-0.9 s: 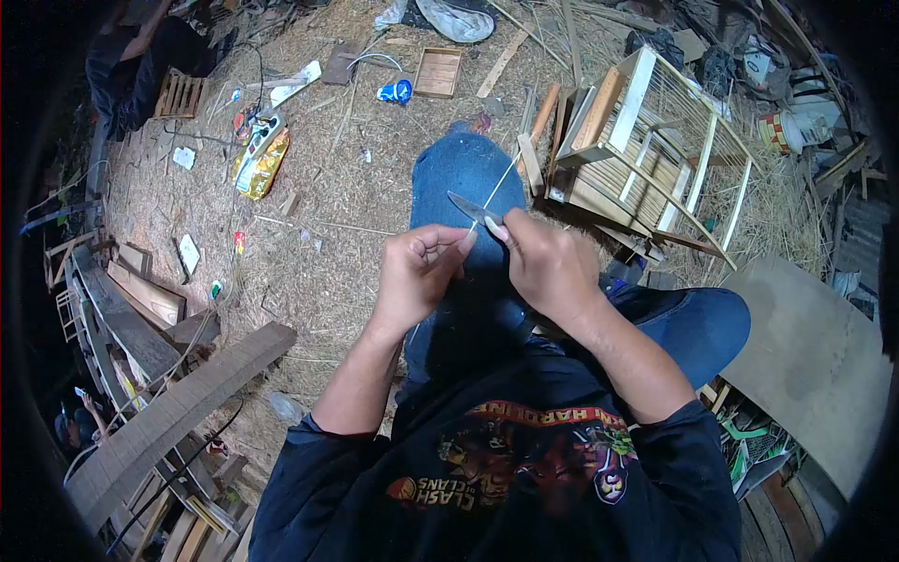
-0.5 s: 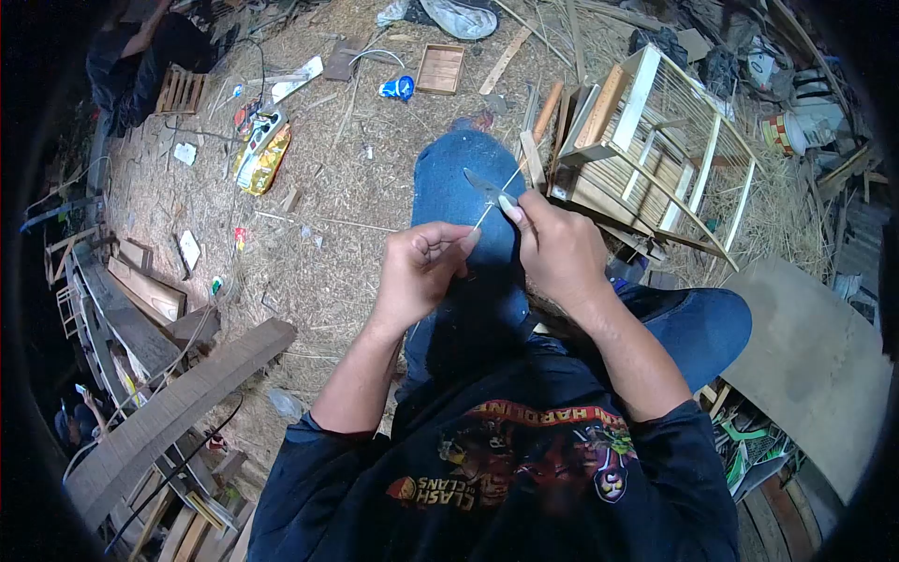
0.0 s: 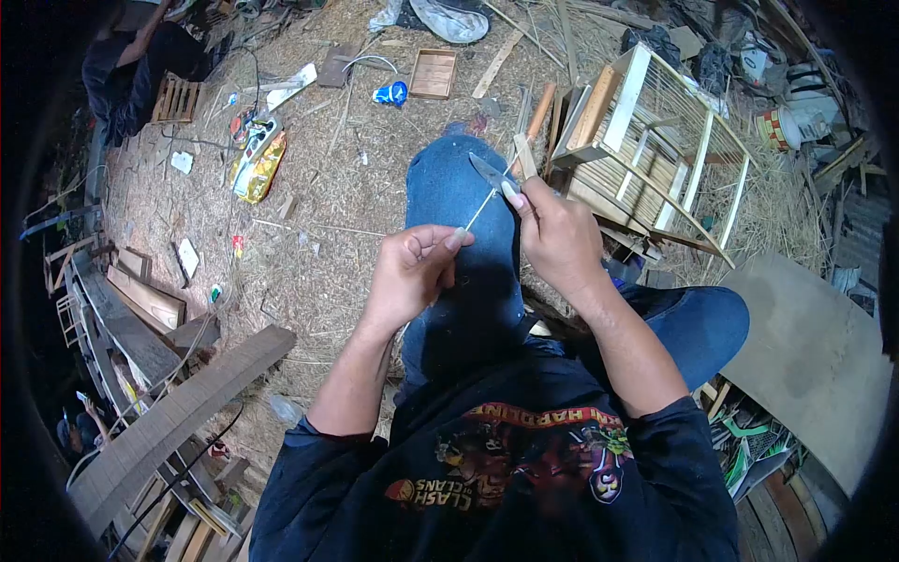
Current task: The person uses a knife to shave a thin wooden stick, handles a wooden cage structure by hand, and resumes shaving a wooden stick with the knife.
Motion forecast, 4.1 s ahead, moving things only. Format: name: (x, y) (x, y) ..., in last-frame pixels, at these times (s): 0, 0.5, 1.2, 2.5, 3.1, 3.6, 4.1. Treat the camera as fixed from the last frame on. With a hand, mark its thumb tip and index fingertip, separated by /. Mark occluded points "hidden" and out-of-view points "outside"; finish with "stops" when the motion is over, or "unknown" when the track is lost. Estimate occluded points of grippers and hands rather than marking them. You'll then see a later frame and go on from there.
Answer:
small steel knife: (500, 180) (501, 175) (501, 182) (495, 183) (474, 214) (486, 196) (489, 189)
right hand: (514, 197)/(528, 202) (517, 191)/(527, 196) (518, 201)/(525, 203) (512, 203)/(521, 205) (501, 225)/(502, 229) (512, 214)/(518, 215) (511, 209)/(519, 213)

